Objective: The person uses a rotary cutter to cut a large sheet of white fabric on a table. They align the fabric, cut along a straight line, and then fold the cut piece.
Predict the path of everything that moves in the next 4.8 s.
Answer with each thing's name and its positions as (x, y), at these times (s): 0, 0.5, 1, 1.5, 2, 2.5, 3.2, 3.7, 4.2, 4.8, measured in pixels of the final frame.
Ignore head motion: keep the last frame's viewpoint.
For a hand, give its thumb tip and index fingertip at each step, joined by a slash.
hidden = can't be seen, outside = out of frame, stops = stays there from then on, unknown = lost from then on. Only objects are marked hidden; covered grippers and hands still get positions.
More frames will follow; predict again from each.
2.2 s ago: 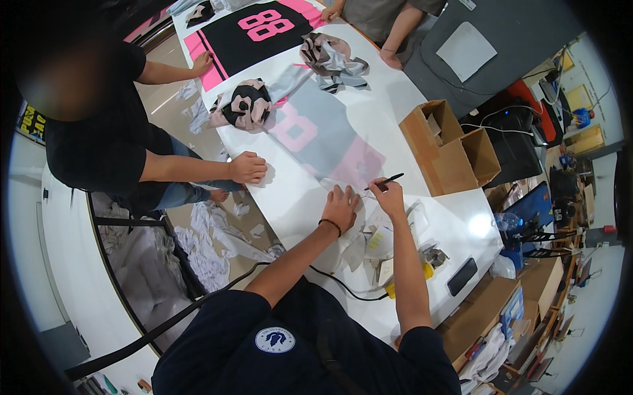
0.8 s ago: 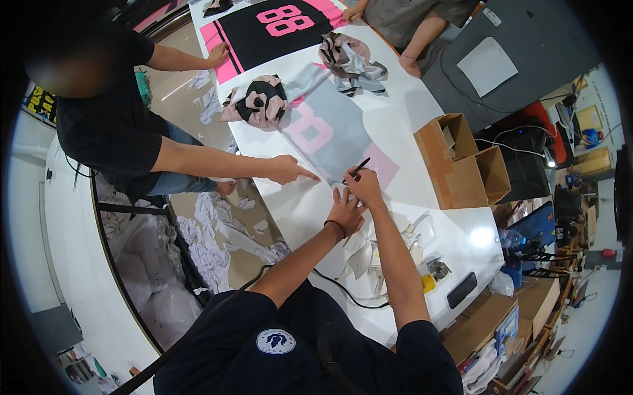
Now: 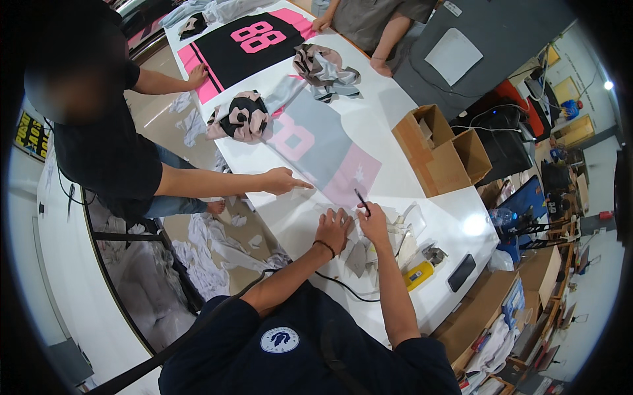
black pen: (363, 202) (342, 212) (336, 222) (424, 257) (436, 286) hidden hidden hidden (419, 295) (419, 295)
small white curved template: (350, 221) (340, 227) (330, 227) (382, 259) (421, 283) hidden hidden hidden hidden hidden
bunch of white paper templates: (381, 242) (381, 242) (381, 242) (381, 242) (381, 242) (381, 242) (376, 241) (379, 235) (417, 204) (448, 114)
left hand: (344, 235)/(349, 217) (329, 246)/(333, 234) (322, 294)/(328, 285) (226, 298)/(224, 294) (231, 304)/(231, 301) (318, 310)/(320, 299) (361, 274)/(363, 232) (366, 270)/(373, 233) (376, 240)/(401, 225) (362, 255)/(382, 239)
right hand: (358, 213)/(361, 205) (340, 232)/(348, 211) (327, 231)/(340, 216) (407, 246)/(406, 245) (427, 286)/(432, 286) (411, 265)/(427, 258) (384, 231)/(398, 214) (380, 244)/(382, 228) (426, 211)/(427, 199) (453, 114)/(459, 112)

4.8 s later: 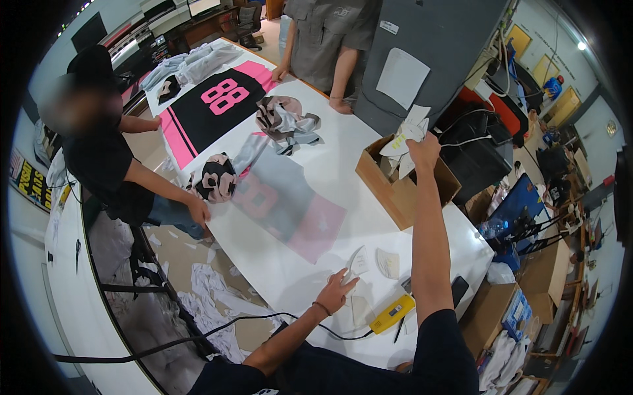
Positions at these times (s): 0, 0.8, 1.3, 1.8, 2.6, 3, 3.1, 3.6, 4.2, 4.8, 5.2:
bunch of white paper templates: (407, 140) (386, 154) stops
white curved paper template: (357, 263) (359, 263) (357, 256) (354, 243) (340, 293) (342, 288) (344, 286) (352, 268) (407, 133) hidden hidden
cream curved paper template: (387, 264) (387, 264) (390, 269) (357, 301) (352, 299) (346, 306) (351, 298) (358, 269) (407, 135) hidden hidden
cream curved paper template: (358, 310) (358, 310) (358, 310) (357, 312) (350, 310) (342, 314) (348, 306) (356, 275) (407, 138) hidden hidden
left hand: (342, 295)/(358, 278) (347, 289)/(351, 277) (362, 270)/(358, 250) (354, 262)/(355, 241) (334, 302)/(331, 286) (337, 296)/(331, 285) (337, 291)/(330, 284) (348, 272)/(339, 266) (327, 338)/(330, 330) (308, 358)/(308, 348) (273, 351)/(266, 350)
right hand: (410, 140)/(417, 135) (386, 175)/(396, 162) (389, 267)/(394, 257) (357, 306)/(364, 296) (350, 308)/(358, 294) (342, 316)/(348, 302) (346, 308)/(355, 296) (354, 273)/(362, 258) (406, 144)/(417, 133) (393, 148)/(397, 141) (413, 267)/(425, 263)

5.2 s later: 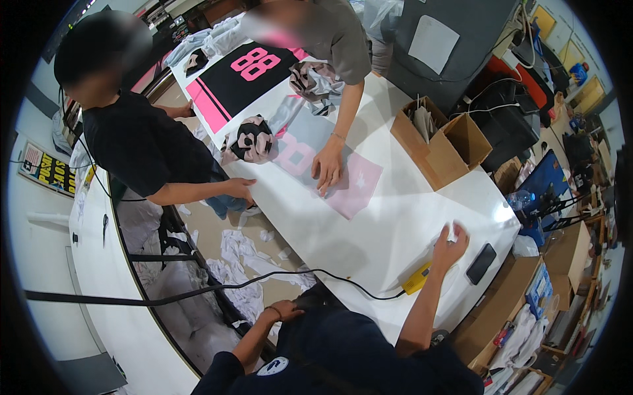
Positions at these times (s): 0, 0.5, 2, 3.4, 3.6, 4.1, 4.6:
yellow electric rotary cutter: (419, 276) (430, 268) (411, 270) (406, 272) (382, 281) (314, 274) (307, 246)
left hand: (302, 313)/(295, 312) (281, 249)/(280, 249) (326, 193)/(318, 205) (258, 321)/(278, 322) (252, 293)/(275, 293) (303, 194)/(309, 184) (306, 199)/(314, 185)
right hand: (447, 226)/(458, 223) (423, 262)/(439, 270) (393, 273)/(416, 279) (395, 276)/(404, 282) (371, 285)/(383, 293) (297, 283)/(321, 283) (292, 257)/(317, 260)

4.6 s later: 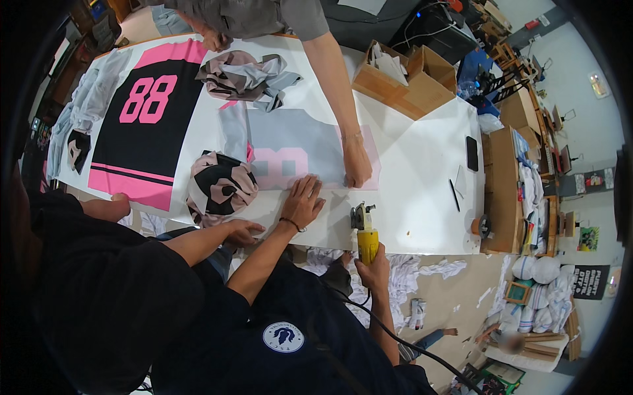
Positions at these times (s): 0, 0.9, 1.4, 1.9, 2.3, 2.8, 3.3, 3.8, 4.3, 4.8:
yellow electric rotary cutter: (367, 241) (364, 216) (365, 210) (364, 205) (366, 230) (356, 241) (350, 238) (348, 236) (343, 224) (344, 218)
left hand: (324, 202)/(320, 184) (325, 203)/(322, 185) (326, 203)/(322, 186) (327, 204)/(323, 186) (327, 204)/(323, 186) (334, 197)/(336, 187) stops
right hand: (358, 260)/(377, 244) (357, 236)/(374, 223) (357, 231)/(374, 218) (357, 227)/(373, 214) (358, 249)/(377, 234) (347, 260)/(367, 247) (336, 254)/(358, 246) (333, 250)/(356, 243) (325, 234)/(351, 233) (324, 226)/(348, 228)

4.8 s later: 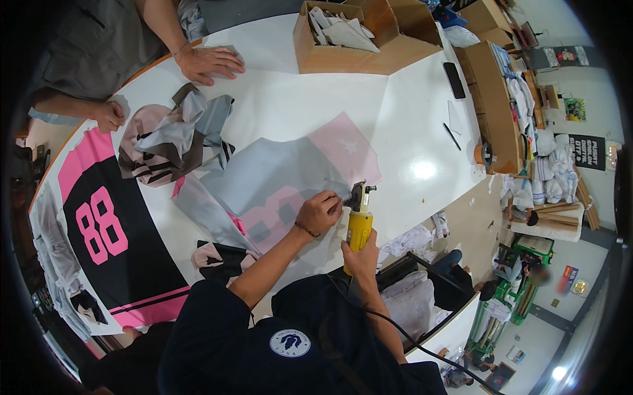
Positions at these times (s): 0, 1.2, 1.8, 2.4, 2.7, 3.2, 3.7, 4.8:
yellow electric rotary cutter: (359, 225) (365, 199) (370, 182) (408, 179) (426, 176) (430, 133) (438, 132) (438, 132)
small pink fabric scrap: hidden hidden hidden (366, 180) (366, 175) (336, 259) hidden hidden
left hand: (339, 205)/(339, 201) (335, 206)/(335, 204) (333, 201)/(335, 200) (338, 200)/(336, 195) (357, 193)/(361, 178) (331, 267)/(326, 266) (345, 308)/(346, 309) (299, 287)/(287, 284)
right hand: (345, 242)/(366, 229) (349, 214)/(369, 211) (353, 188)/(369, 192) (399, 184)/(394, 184) (416, 184)/(415, 178) (425, 140)/(427, 126) (416, 140)/(417, 131) (421, 198)/(417, 209)

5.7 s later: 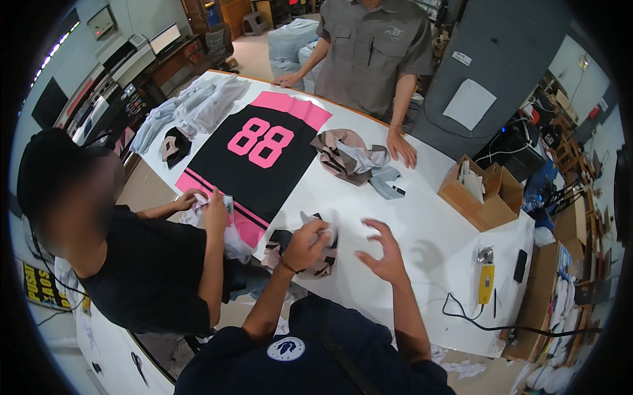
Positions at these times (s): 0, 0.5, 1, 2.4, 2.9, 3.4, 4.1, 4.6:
black and pale pink jersey panel with gray reverse: (305, 247) (386, 225) (424, 207) (409, 236) (379, 248) (384, 272) (384, 260) (384, 261)
left hand: (330, 237)/(326, 230) (339, 218)/(348, 197) (347, 75)/(342, 74) (292, 252)/(298, 240) (282, 265)/(290, 259) (281, 288)/(285, 283) (321, 229)/(310, 226) (318, 216)/(313, 214)
right hand: (363, 247)/(370, 224) (451, 215)/(449, 207) (555, 191)/(553, 187) (467, 310)/(468, 303) (434, 319)/(437, 314) (456, 332)/(455, 329) (459, 282)/(461, 285) (459, 282)/(462, 280)

